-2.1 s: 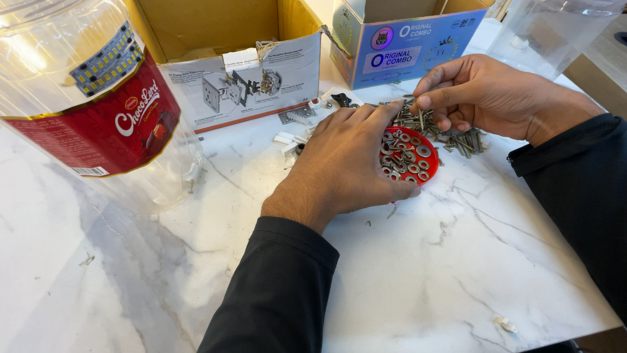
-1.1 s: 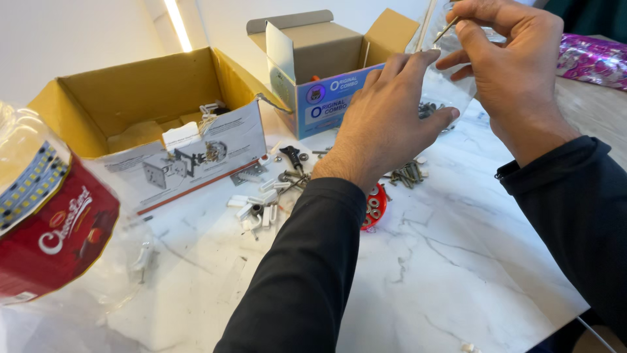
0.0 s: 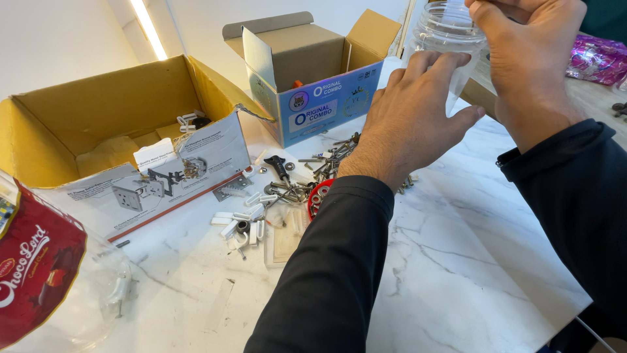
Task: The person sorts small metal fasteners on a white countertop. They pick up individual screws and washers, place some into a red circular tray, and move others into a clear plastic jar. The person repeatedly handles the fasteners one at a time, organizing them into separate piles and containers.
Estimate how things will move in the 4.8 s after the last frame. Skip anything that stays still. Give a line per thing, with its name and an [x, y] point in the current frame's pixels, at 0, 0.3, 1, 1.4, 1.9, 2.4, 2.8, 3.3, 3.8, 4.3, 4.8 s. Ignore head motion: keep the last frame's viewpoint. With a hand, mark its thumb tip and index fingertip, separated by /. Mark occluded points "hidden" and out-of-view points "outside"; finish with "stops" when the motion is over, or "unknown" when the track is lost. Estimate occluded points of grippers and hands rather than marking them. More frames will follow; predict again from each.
long metal screw: [478, 18] [469, 31] hidden hidden hidden hidden hidden hidden hidden hidden hidden
black plastic T-shaped fitting: [277, 166] [277, 166] [277, 166] hidden hidden hidden hidden hidden hidden hidden [313, 112]
left hand: [478, 116]/[462, 56] [473, 126]/[456, 76] [360, 146]/[347, 111] [293, 180]/[288, 156] [290, 176]/[288, 163] [284, 176]/[295, 169] [287, 184]/[298, 171] [287, 195]/[298, 175] [286, 167]/[294, 155] [307, 145]/[312, 105] [298, 133]/[291, 121]
right hand: [475, 5]/outside [479, 13]/[469, 11] [384, 69]/[371, 54] [298, 154]/[290, 145] [300, 173]/[294, 160] [305, 175]/[302, 164] [310, 172]/[302, 164] [303, 175]/[302, 165] [302, 167]/[299, 153] [311, 132]/[296, 128] [330, 109]/[321, 97]

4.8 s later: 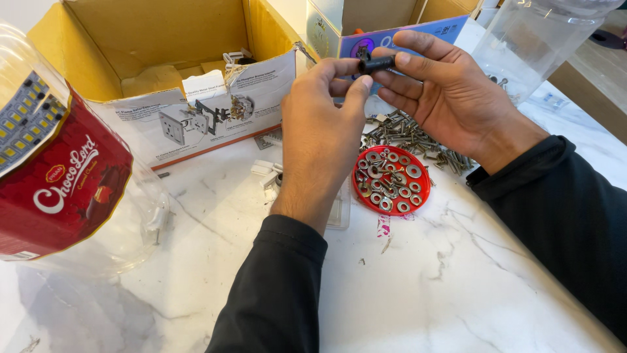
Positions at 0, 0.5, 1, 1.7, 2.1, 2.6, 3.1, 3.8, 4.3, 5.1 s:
black plastic T-shaped fitting: [375, 62] [358, 58] [322, 32] [256, 38] hidden hidden hidden hidden hidden hidden
small white cable clip: hidden hidden hidden hidden hidden [335, 142] [335, 142] [327, 136] [325, 133] [319, 87]
left hand: [366, 79]/[357, 65] [342, 62]/[348, 66] [310, 52]/[322, 61] [298, 67]/[319, 103] [311, 73]/[323, 106] [319, 85]/[316, 103] [298, 147]/[313, 126] [320, 148]/[323, 131] [320, 148]/[319, 118] [307, 84]/[309, 80]
right hand: [407, 55]/[399, 39] [386, 68]/[374, 60] [358, 46]/[347, 39] [298, 43]/[286, 43] [312, 50]/[303, 43] [380, 66]/[374, 58] [345, 119]/[343, 106] [336, 147]/[335, 127] [334, 146]/[338, 134] [334, 88]/[332, 81]

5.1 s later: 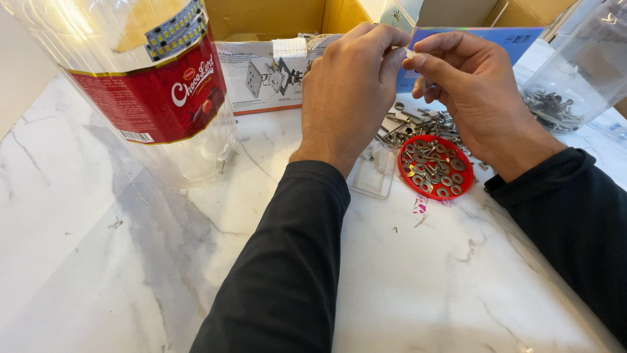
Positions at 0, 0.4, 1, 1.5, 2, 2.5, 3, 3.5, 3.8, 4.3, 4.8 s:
small white cable clip: [409, 54] [399, 4] hidden hidden hidden hidden hidden hidden hidden hidden hidden
left hand: [401, 47]/[402, 45] [396, 9]/[384, 3] outside [420, 36]/[428, 22] [366, 22]/[343, 12] [392, 56]/[383, 36] [406, 131]/[385, 117] [400, 122]/[387, 115] [402, 119]/[393, 105] [401, 116]/[393, 105] [354, 75]/[370, 73]
right hand: [420, 60]/[419, 53] [446, 34]/[437, 28] [440, 38]/[431, 33] [442, 47]/[434, 44] [420, 63]/[418, 61] [411, 74]/[406, 70] [401, 97]/[395, 90] [405, 97]/[398, 92] [412, 92]/[402, 89] [410, 97]/[400, 91] [379, 149]/[374, 95]

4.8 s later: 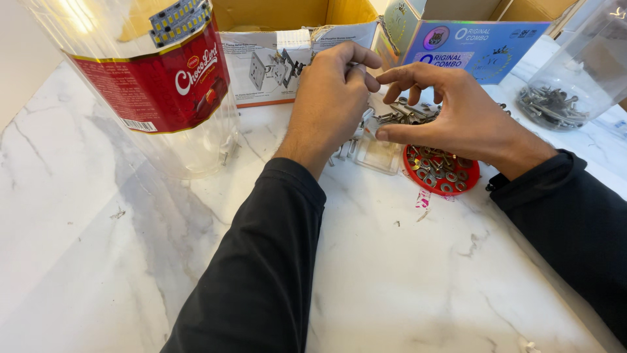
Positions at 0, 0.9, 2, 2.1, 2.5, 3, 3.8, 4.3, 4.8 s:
small clear plastic cable-clip case: [377, 152] [381, 151] [447, 52] [438, 55] [441, 30] [473, 3] hidden hidden hidden
small white cable clip: hidden hidden hidden hidden hidden hidden [399, 102] [385, 108] [390, 85]
left hand: [358, 66]/[375, 65] [350, 78]/[360, 75] [450, 76]/[433, 43] [438, 76]/[420, 44] [421, 55]/[392, 17] [413, 92]/[409, 54] [373, 75]/[391, 51] [355, 79]/[366, 64] [389, 92]/[383, 72]
right hand: [383, 141]/[379, 87] [378, 186]/[375, 151] [494, 20]/[447, 26] [485, 23]/[447, 31] [485, 27]/[487, 18] [510, 17]/[502, 3] [470, 42]/[470, 28] [397, 115]/[388, 102] [401, 90]/[397, 77]

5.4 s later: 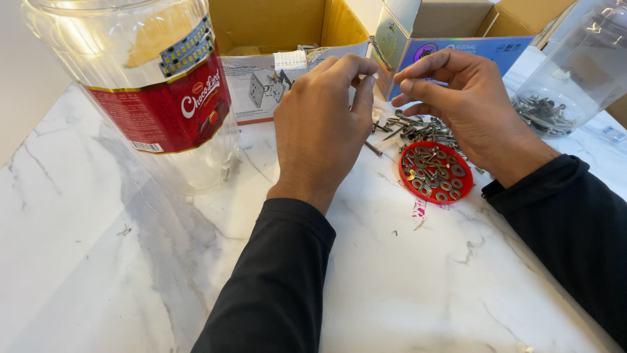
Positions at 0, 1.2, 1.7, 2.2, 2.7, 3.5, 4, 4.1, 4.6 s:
bunch of white plastic wall plugs: hidden [344, 148] [344, 148] [349, 145] [354, 144] [360, 143] [358, 137] [361, 138] hidden
left hand: [368, 78]/[369, 74] [342, 97]/[343, 94] [361, 144]/[312, 118] [403, 168]/[338, 109] [426, 183]/[352, 109] [348, 104]/[346, 82] [344, 132]/[344, 116] [344, 134]/[344, 117] [375, 134]/[372, 118]
right hand: [409, 86]/[409, 78] [402, 98]/[400, 92] [371, 134]/[367, 104] [372, 133]/[363, 97] [372, 127]/[364, 101] [378, 132]/[370, 117] [374, 132]/[371, 119] [376, 130]/[373, 118] [385, 134]/[380, 117]

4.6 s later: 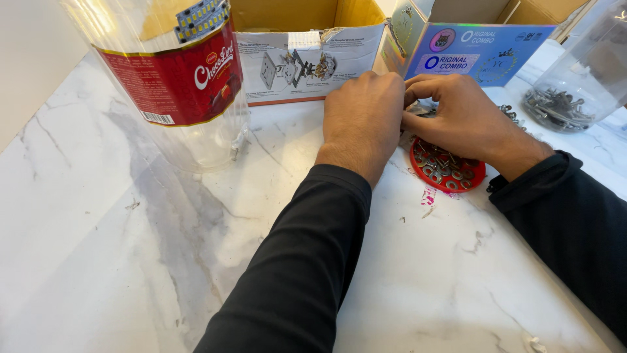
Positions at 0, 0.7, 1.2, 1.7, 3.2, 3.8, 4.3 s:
left hand: [390, 120]/[388, 103] [393, 104]/[393, 90] [390, 109]/[391, 95] [391, 108]/[393, 97] [351, 23]/outside [395, 46]/[387, 30] [367, 97]/[387, 82]
right hand: [400, 119]/[396, 102] [404, 113]/[404, 98] [401, 117]/[398, 102] [400, 118]/[407, 103] [431, 58]/[429, 54] [418, 74]/[414, 68] [419, 86]/[416, 83]

